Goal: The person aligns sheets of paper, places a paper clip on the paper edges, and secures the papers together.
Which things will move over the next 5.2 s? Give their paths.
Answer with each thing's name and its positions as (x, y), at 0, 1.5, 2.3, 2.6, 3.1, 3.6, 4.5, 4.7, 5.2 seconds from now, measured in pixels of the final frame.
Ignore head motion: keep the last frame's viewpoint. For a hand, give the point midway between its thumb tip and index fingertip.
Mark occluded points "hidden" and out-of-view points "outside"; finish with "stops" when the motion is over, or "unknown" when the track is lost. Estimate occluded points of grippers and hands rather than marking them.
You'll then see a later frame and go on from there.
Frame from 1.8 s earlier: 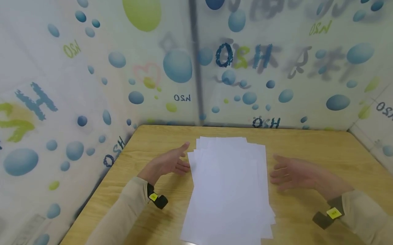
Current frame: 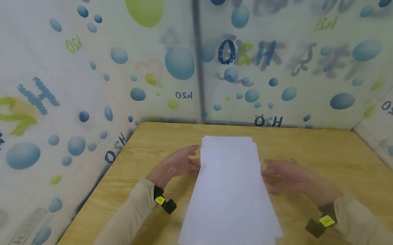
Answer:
stack of white paper sheets: (230, 186) (229, 186) (232, 187) (234, 187) (235, 186) (236, 172) (242, 105) (244, 105) (241, 106)
left hand: (194, 151) (200, 155) (201, 155) (202, 156) (205, 162) (212, 157) (212, 122) stops
right hand: (262, 163) (260, 165) (252, 173) (254, 172) (256, 172) (259, 154) (263, 128) (262, 127) (259, 130)

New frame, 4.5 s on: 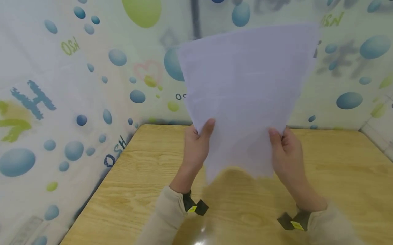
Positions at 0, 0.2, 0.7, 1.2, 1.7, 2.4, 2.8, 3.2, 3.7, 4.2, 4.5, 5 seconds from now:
stack of white paper sheets: (244, 105) (246, 106) (243, 106) (244, 112) (243, 120) (242, 126) (241, 127) (241, 133) (241, 132) (241, 135) (240, 137) (239, 138)
left hand: (212, 124) (213, 124) (213, 125) (214, 128) (214, 133) (215, 135) (215, 136) (214, 136) (214, 136) (214, 135) (211, 134) (207, 129)
right hand: (266, 130) (266, 129) (262, 132) (260, 135) (258, 139) (255, 141) (254, 143) (254, 143) (255, 142) (256, 142) (257, 141) (261, 139)

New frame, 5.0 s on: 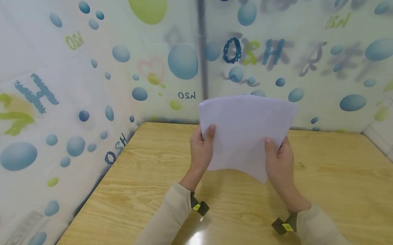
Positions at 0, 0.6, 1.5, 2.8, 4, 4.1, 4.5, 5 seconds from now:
right hand: (266, 136) (269, 134) (273, 133) stops

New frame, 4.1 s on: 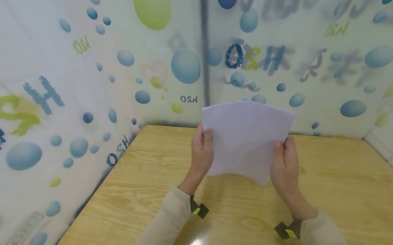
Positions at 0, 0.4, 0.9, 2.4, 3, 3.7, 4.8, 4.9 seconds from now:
stack of white paper sheets: (244, 140) (244, 139) (244, 140) (241, 174) (235, 183) (240, 189) (240, 193) (240, 193)
left hand: (209, 126) (209, 126) (209, 127) (210, 141) (208, 145) (216, 150) (217, 155) (217, 154)
right hand: (274, 138) (274, 139) (274, 138) (269, 144) (262, 153) (266, 152) unknown

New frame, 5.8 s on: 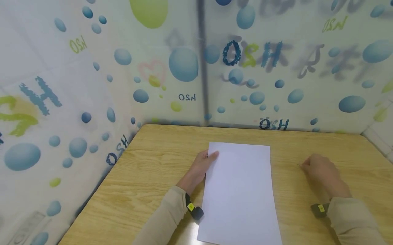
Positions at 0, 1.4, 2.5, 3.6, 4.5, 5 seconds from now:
small green paper clip: (301, 166) (296, 166) (267, 142) (225, 138) (213, 141) (213, 141)
right hand: (301, 168) (296, 168) (270, 143) (224, 136) (214, 140) (214, 140)

